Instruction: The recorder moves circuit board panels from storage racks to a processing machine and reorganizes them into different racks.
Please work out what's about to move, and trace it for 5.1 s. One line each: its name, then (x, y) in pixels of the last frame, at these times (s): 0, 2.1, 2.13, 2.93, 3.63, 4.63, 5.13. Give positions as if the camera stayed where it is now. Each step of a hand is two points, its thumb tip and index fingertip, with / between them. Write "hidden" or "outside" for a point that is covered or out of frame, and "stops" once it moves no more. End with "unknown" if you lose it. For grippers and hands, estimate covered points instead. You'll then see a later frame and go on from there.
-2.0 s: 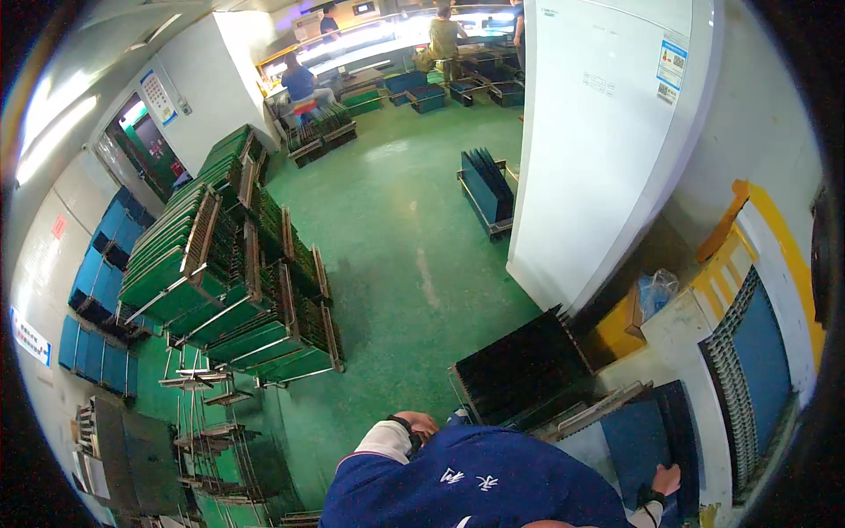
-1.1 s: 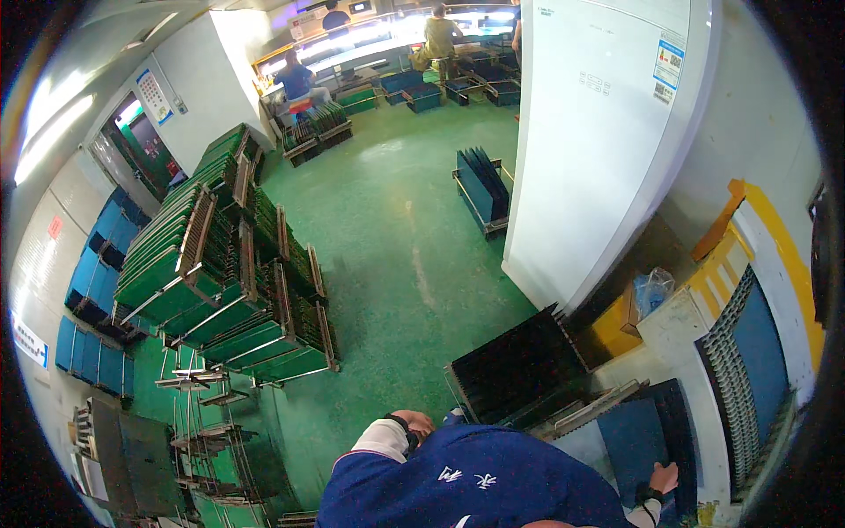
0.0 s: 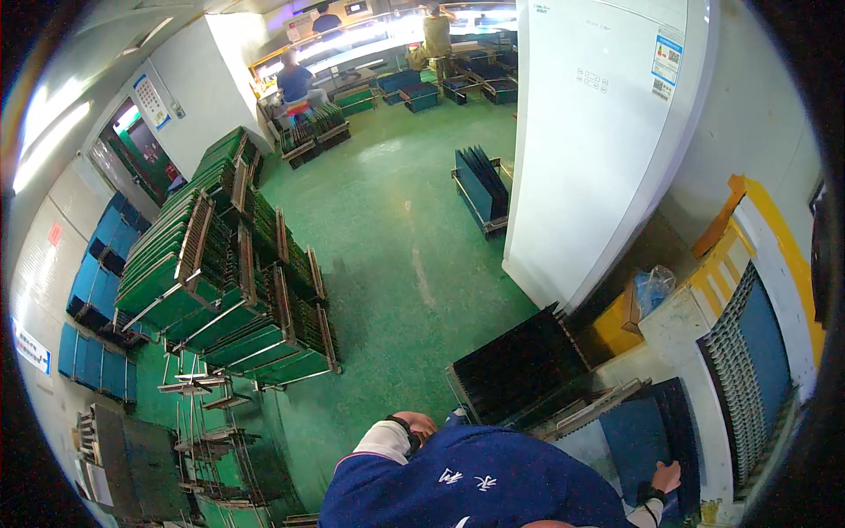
blue circuit board panel: (636, 445) (750, 414) (750, 413) (736, 402) (731, 370) hidden hidden
left hand: (436, 435)/(440, 438) (454, 429)/(457, 427) (453, 429)/(456, 427) (431, 440)/(430, 434) (371, 394)/(376, 396) (362, 300)/(368, 303) (380, 235)/(384, 240)
right hand: (661, 468)/(675, 464) (713, 459)/(711, 461) (714, 458)/(711, 459) (717, 460)/(711, 458) (575, 416)/(578, 411) (497, 299)/(497, 300) (481, 237)/(481, 238)

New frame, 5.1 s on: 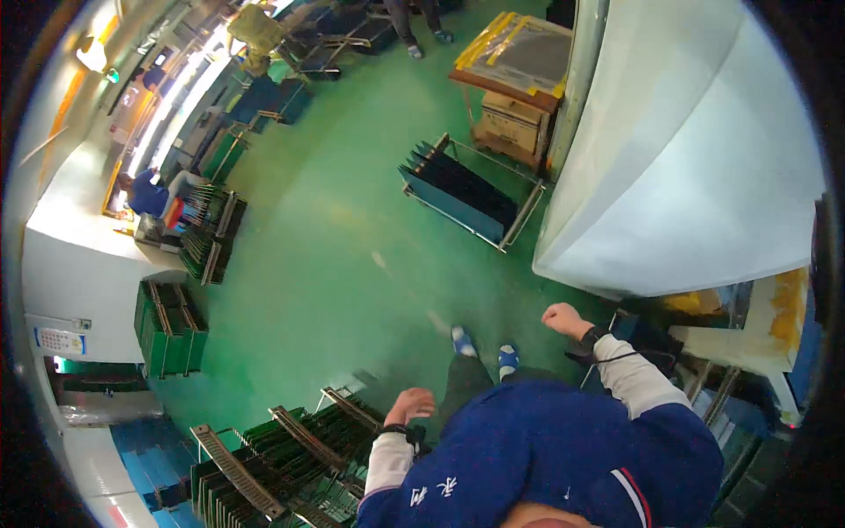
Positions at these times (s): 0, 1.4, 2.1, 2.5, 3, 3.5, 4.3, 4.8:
bunch of dark blue circuit board panels: (465, 185) (465, 185) (460, 187) (452, 192) (446, 159) (456, 164) (556, 429) (634, 461)
left hand: (426, 396)/(431, 393) (452, 202)/(450, 199) (444, 235)/(443, 235) (440, 233)/(439, 234) (428, 239)/(426, 239) (408, 237)/(406, 239) (485, 290)/(486, 291) (568, 324)/(565, 325)
right hand: (548, 324)/(546, 321) (469, 196)/(473, 184) (476, 198)/(479, 196) (478, 195)/(479, 196) (468, 169)/(473, 172) (489, 203)/(499, 206) (524, 489)/(526, 490) (605, 506)/(601, 513)

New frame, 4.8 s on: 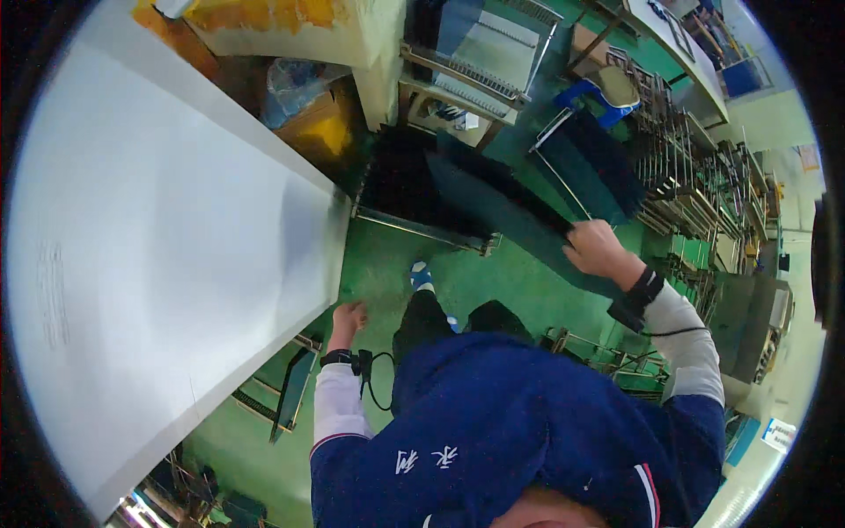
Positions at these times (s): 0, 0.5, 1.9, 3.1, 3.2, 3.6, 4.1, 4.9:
bunch of dark blue circuit board panels: (506, 209) (425, 109) (408, 148) (413, 145) (415, 143) (412, 147) (419, 150) (439, 160)
left hand: (359, 307)/(361, 306) (379, 329)/(380, 328) (469, 354)/(472, 357) (453, 338)/(454, 339) (452, 339)/(454, 339) (449, 335)/(451, 335) (436, 324)/(436, 320) (465, 165)/(443, 169)
right hand: (566, 251)/(577, 247) (492, 144)/(500, 145) (447, 153)/(454, 149) (458, 157)/(466, 155) (457, 157)/(465, 155) (453, 159)/(458, 155) (460, 168)/(465, 162) (478, 16)/(470, 4)

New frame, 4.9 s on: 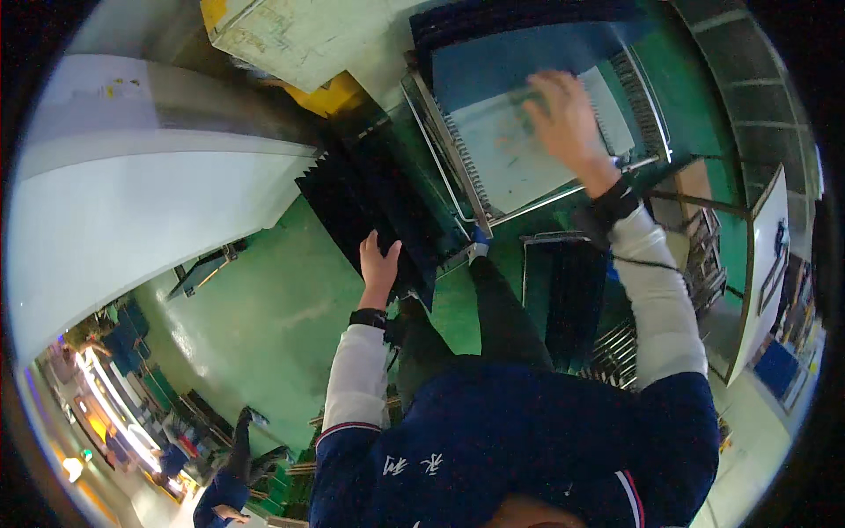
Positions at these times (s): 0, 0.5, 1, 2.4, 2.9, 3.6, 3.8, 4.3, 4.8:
bunch of dark blue circuit board panels: (392, 211) (377, 203) (368, 199) (366, 186) (368, 186) (375, 198) (372, 195) (379, 185) (393, 178)
left hand: (398, 242)/(378, 228) (393, 227)/(385, 236) (391, 227)/(385, 234) (405, 217)/(385, 208) (416, 214)/(388, 209) (398, 251)/(397, 261) (398, 259)/(396, 271) (403, 243)/(401, 252) (417, 218)/(416, 227)
right hand: (533, 107)/(538, 83) (563, 61)/(555, 28) (560, 46)/(550, 19) (569, 42)/(567, 28) (570, 41)/(570, 31) (561, 41)/(564, 28) stops

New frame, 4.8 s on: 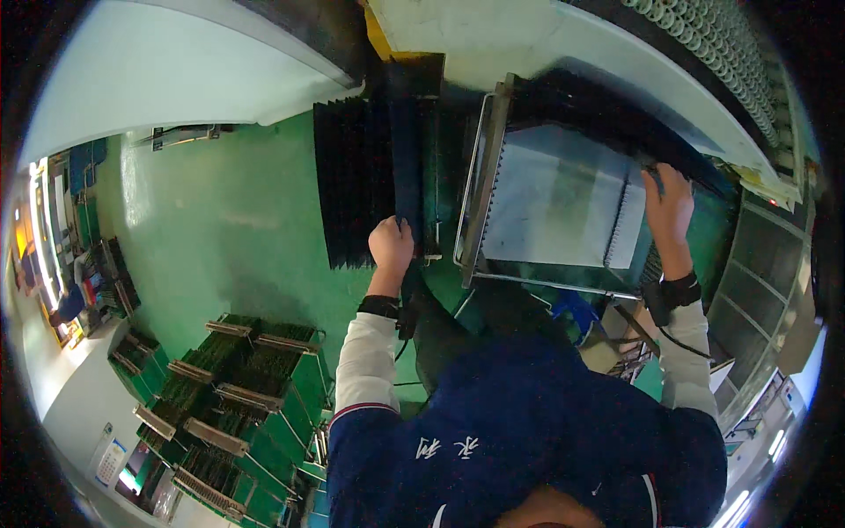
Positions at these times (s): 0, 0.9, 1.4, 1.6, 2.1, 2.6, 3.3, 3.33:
left hand: (404, 220)/(398, 228) (412, 229)/(407, 236) (411, 223)/(406, 229) (413, 213)/(408, 218) (400, 212)/(394, 217) (406, 220)/(400, 223) (417, 224)/(416, 226) (415, 225)/(413, 227)

